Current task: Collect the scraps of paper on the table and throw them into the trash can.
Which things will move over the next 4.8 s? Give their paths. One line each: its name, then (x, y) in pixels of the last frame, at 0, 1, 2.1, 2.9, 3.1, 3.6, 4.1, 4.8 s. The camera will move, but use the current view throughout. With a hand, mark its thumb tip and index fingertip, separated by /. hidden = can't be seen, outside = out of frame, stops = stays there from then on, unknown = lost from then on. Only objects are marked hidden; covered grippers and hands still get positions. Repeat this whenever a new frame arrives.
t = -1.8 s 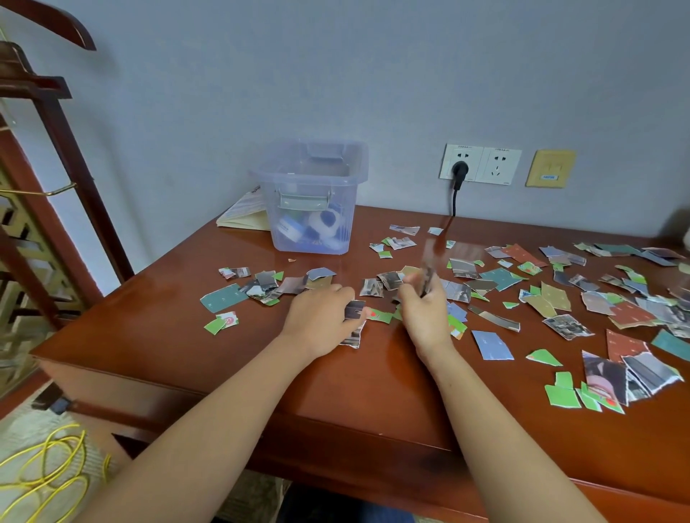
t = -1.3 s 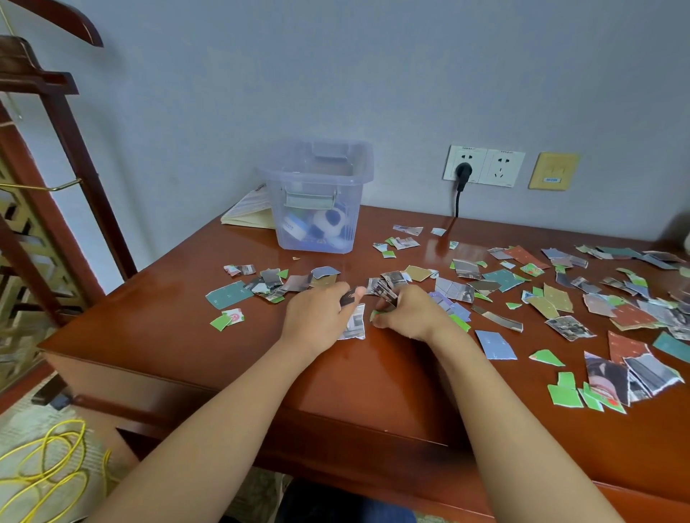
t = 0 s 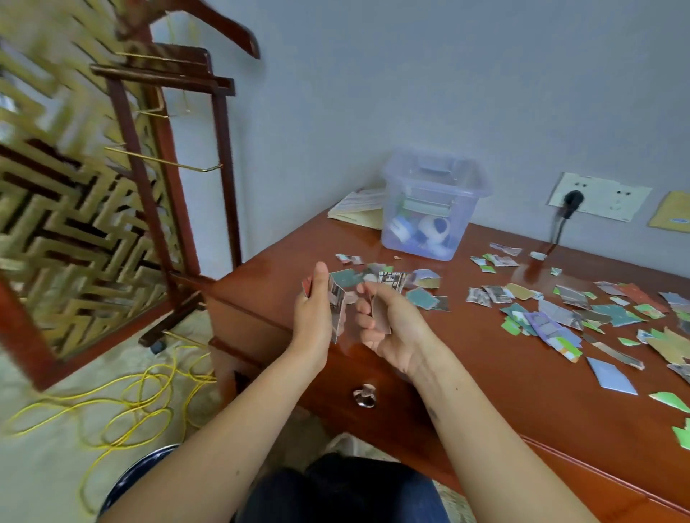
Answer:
bunch of dark purple printed paper scraps: (336, 307) (136, 475) (159, 506) hidden hidden hidden hidden hidden
bunch of printed, pink and green paper scraps: (383, 297) (177, 449) (164, 503) hidden hidden hidden hidden hidden
left hand: (323, 259)/(332, 290) (115, 443)/(172, 443) (148, 428)/(155, 427) (253, 293)/(269, 286) (301, 269)/(315, 266) (349, 270)/(351, 260) (359, 274)/(349, 269) (363, 273)/(351, 268)
right hand: (361, 289)/(360, 293) (174, 425)/(146, 453) (171, 419)/(167, 418) (298, 292)/(288, 280) (351, 273)/(343, 263) (373, 271)/(370, 261) (372, 273)/(376, 251) (378, 265)/(381, 273)

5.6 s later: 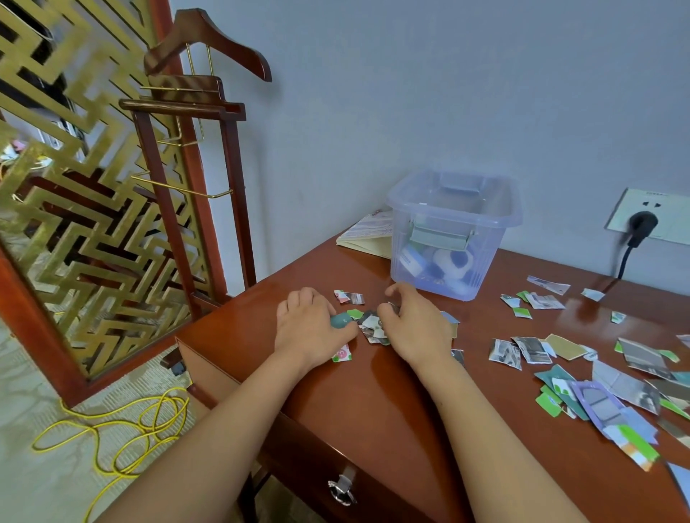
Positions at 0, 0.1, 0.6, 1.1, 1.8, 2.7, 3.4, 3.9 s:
long teal paper scrap: (341, 320) (341, 319) (339, 315) (338, 316) (333, 310) (338, 349) stops
bunch of grey and white printed paper scraps: (375, 325) (373, 325) (372, 322) (375, 318) (368, 314) (379, 310) stops
left hand: (356, 318)/(336, 314) (356, 318)/(339, 315) (351, 315)/(347, 298) (341, 315)/(352, 297) (337, 309)/(347, 293) (359, 342)/(340, 344) (356, 343)/(336, 355) (362, 344)/(335, 351)
right hand: (387, 303)/(390, 290) (373, 313)/(389, 299) (358, 327)/(381, 316) (361, 327)/(374, 311) (362, 324)/(371, 311) (380, 308)/(376, 301) stops

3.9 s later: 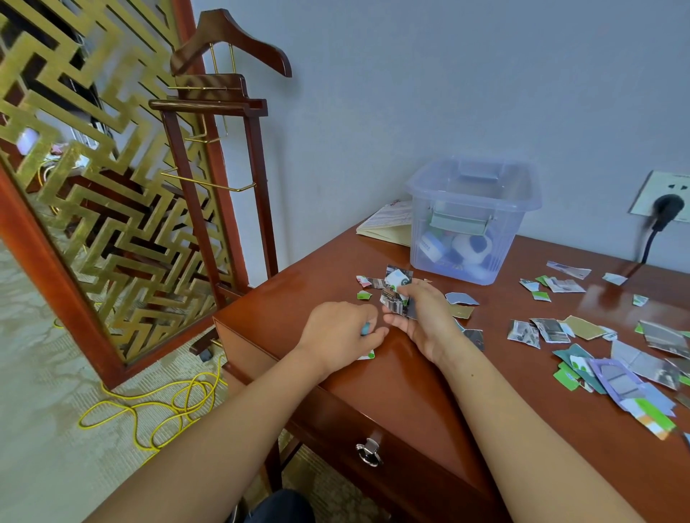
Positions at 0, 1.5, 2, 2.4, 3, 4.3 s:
long teal paper scrap: (367, 328) (186, 395) (156, 480) (163, 519) hidden hidden
bunch of grey and white printed paper scraps: (397, 292) (232, 387) (189, 469) (192, 499) (186, 513) hidden
left hand: (385, 323)/(360, 330) (180, 342)/(171, 393) (155, 435)/(161, 465) (163, 477)/(172, 494) (151, 499)/(165, 515) (296, 289)/(311, 287)
right hand: (398, 290)/(394, 284) (227, 383)/(220, 376) (188, 468)/(181, 463) (189, 494)/(183, 489) (191, 477)/(200, 486) (339, 305)/(334, 288)

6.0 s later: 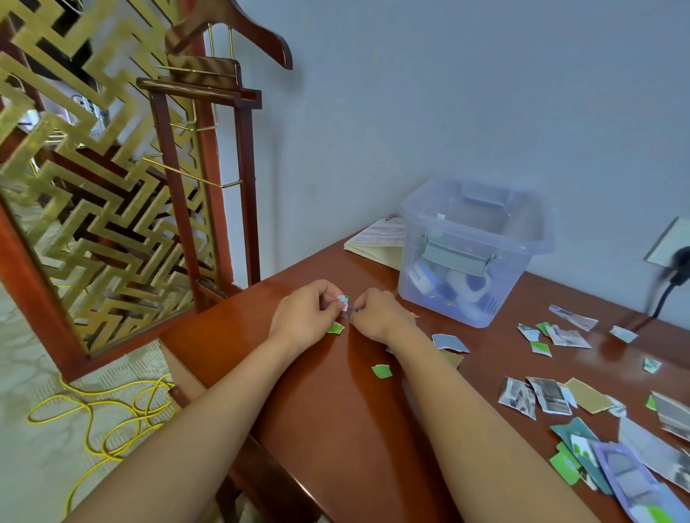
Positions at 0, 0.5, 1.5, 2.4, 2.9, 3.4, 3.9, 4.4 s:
bunch of small white, green and mauve paper scraps: (343, 302) (317, 281) (337, 322) (412, 317) hidden hidden hidden hidden
bunch of blue, tan and teal paper scraps: (450, 347) (450, 347) (450, 347) (440, 349) (443, 347) (439, 350) (464, 337) (462, 339)
left hand: (341, 299)/(341, 298) (314, 283)/(325, 291) (342, 317)/(330, 318) (417, 313)/(416, 301) (422, 311)/(412, 310) (422, 312)/(410, 317) (409, 301)/(409, 312) (416, 314)/(413, 316)
right hand: (346, 311)/(356, 308) (346, 307)/(358, 308) (374, 308)/(386, 323) (433, 333)/(450, 323) (431, 339)/(451, 334) (434, 345)/(449, 347) (462, 327)/(458, 318) (446, 323)/(436, 320)

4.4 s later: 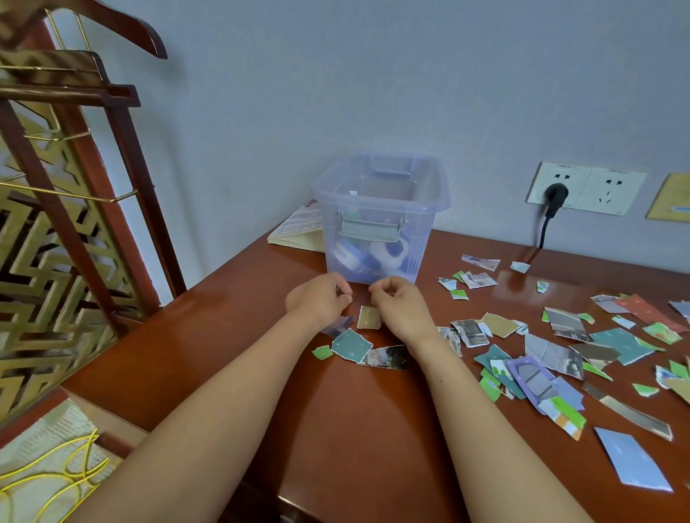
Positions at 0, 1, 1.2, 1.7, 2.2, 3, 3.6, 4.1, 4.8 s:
bunch of small white, green and mauve paper scraps: hidden (311, 297) (319, 303) (339, 320) (303, 308) (304, 314) (319, 349) (333, 382) (363, 367)
bunch of blue, tan and teal paper scraps: (392, 303) (387, 309) (377, 319) (352, 344) (358, 346) (365, 352) (363, 351) (361, 354) (458, 357)
left hand: (348, 290)/(346, 293) (323, 281)/(331, 274) (330, 293)/(340, 292) (351, 330)/(336, 320) (316, 285)/(318, 290) (300, 322)/(311, 294) (343, 368)/(336, 360) (345, 390)/(332, 382) (369, 337)/(396, 335)
right hand: (375, 291)/(367, 291) (371, 294)/(365, 287) (358, 299)/(357, 295) (335, 359)/(367, 348) (342, 355)/(364, 346) (355, 363)/(366, 348) (350, 363)/(378, 343) (357, 352)/(378, 345) (442, 340)/(434, 330)

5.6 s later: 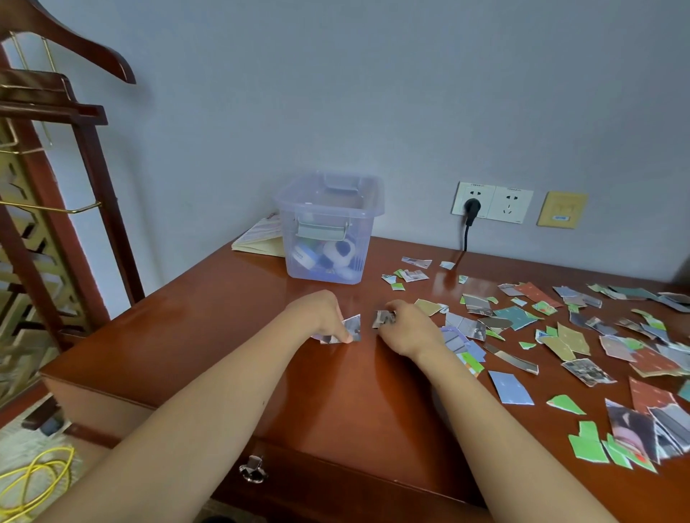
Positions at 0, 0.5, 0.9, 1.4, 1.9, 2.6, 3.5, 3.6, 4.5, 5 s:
bunch of small white, green and mauve paper scraps: (343, 330) (352, 312) (350, 312) (312, 320) (147, 369) outside outside outside outside hidden
bunch of blue, tan and teal paper scraps: (385, 318) (380, 319) (382, 325) (362, 311) (200, 368) outside outside outside outside hidden
left hand: (349, 339)/(339, 332) (364, 305)/(361, 315) (362, 303)/(361, 314) (318, 296)/(315, 307) (118, 344)/(112, 367) outside outside outside (3, 447)/(17, 447) (236, 333)/(250, 331)
right hand: (385, 320)/(383, 310) (377, 332)/(385, 320) (374, 331)/(387, 327) (340, 295)/(345, 302) (117, 362)/(112, 375) outside outside outside (69, 450)/(41, 441) (286, 339)/(268, 331)

